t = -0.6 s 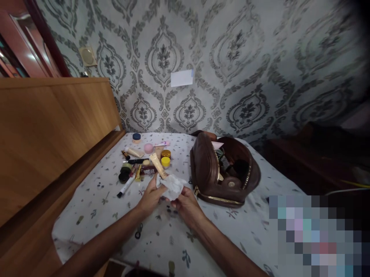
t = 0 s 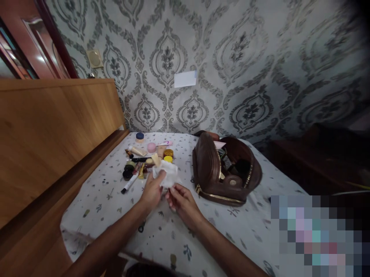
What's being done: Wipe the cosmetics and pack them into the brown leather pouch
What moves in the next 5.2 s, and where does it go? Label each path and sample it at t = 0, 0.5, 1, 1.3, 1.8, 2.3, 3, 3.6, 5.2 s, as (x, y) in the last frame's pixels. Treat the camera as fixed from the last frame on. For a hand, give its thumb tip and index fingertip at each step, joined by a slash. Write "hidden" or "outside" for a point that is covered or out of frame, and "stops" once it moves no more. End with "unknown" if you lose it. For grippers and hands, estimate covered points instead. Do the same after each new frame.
white wipe: (168, 174) (158, 168) (155, 174) (153, 177) (163, 193) (146, 188) (147, 194) (150, 201) hidden
peach tube with metallic cap: (158, 163) (161, 173) (165, 181) (165, 182) (181, 181) (170, 199) (164, 195) (168, 207) (224, 138)
left hand: (165, 169)/(164, 167) (152, 156)/(159, 160) (155, 167)/(151, 163) (152, 169)/(151, 165) (161, 189)/(159, 182) (156, 180)/(159, 177) (160, 193)/(163, 185) (158, 186)/(157, 187) unknown
right hand: (170, 187)/(170, 193) (168, 189)/(168, 195) (169, 188)/(173, 189) (172, 190)/(171, 190) (177, 182)/(174, 180) (163, 196)/(163, 200) (162, 199)/(165, 200) (164, 199)/(162, 205) (225, 135)/(226, 141)

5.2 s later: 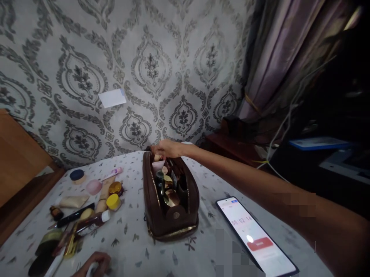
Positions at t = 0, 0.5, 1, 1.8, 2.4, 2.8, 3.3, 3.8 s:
white wipe: hidden hidden outside (14, 239) hidden hidden hidden hidden
black tube with silver cap: (75, 215) (75, 215) (75, 215) (75, 215) (75, 215) (75, 215) (79, 211) (93, 228)

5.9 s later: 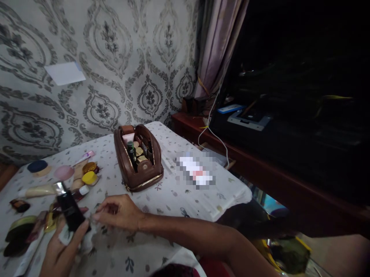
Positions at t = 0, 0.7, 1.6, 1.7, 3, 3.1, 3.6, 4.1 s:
white wipe: hidden (93, 219) (74, 236) (75, 230) (52, 261) (53, 263) (50, 271) (72, 240)
black tube with silver cap: hidden (102, 210) (102, 205) (104, 206) (95, 222) (95, 220) (95, 233) (101, 212)
right hand: (87, 226)/(96, 216) (89, 216)/(97, 213) (90, 212)/(94, 207) (88, 214)/(96, 213) (89, 232)/(83, 224) (90, 232)/(84, 222) (86, 238)/(86, 246) (114, 212)/(110, 205)

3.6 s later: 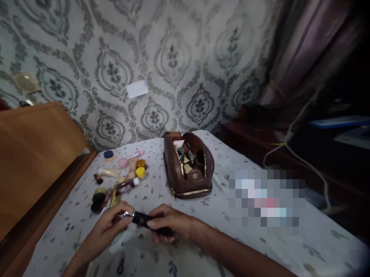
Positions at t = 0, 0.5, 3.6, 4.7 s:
white wipe: (121, 237) (141, 220) (148, 211) (98, 160)
black tube with silver cap: (147, 222) (161, 206) hidden hidden
left hand: (132, 214)/(133, 214) (145, 198)/(142, 201) (147, 192)/(150, 200) (100, 160)/(102, 159)
right hand: (148, 224)/(142, 231) (179, 213)/(167, 204) (175, 128)/(178, 133) (136, 216)/(137, 225)

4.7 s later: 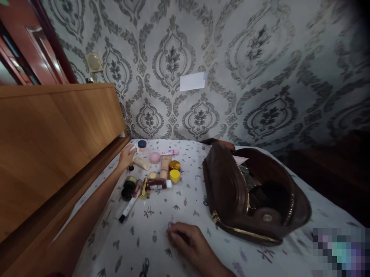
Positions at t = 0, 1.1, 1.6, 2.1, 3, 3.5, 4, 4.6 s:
white wipe: (134, 148) (157, 162) hidden hidden (157, 210) (176, 215) (176, 224) (181, 244)
jar with navy lid: (142, 145) (142, 145) (142, 145) (144, 144) (173, 226) (174, 238) (183, 223) (189, 238)
left hand: (136, 149)/(137, 148) (157, 162)/(159, 160) (143, 140)/(135, 135) (149, 146)/(145, 142) (169, 213)/(166, 199) (181, 208)/(185, 213) (181, 226)/(173, 199) (191, 258)/(190, 226)
right hand: (170, 231)/(167, 240) (175, 244)/(163, 235) (174, 237)/(166, 236) (173, 239)/(167, 239) (171, 245)/(173, 219) (169, 260)/(171, 232) (176, 240)/(180, 209) (180, 243)/(175, 223)

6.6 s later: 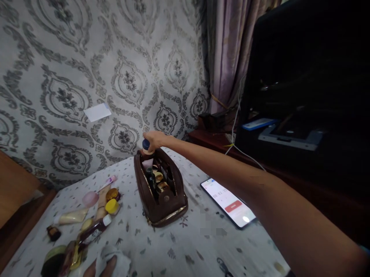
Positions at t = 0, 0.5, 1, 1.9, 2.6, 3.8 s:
white wipe: hidden (131, 156) (149, 152) (141, 156) (143, 156) (129, 152)
jar with navy lid: (146, 145) (153, 137) (162, 137) (147, 152) hidden (147, 157)
right hand: (149, 152)/(146, 140) (151, 142)/(154, 131) (160, 143)/(162, 132) (151, 159)/(146, 153) (148, 161)/(145, 157) unknown

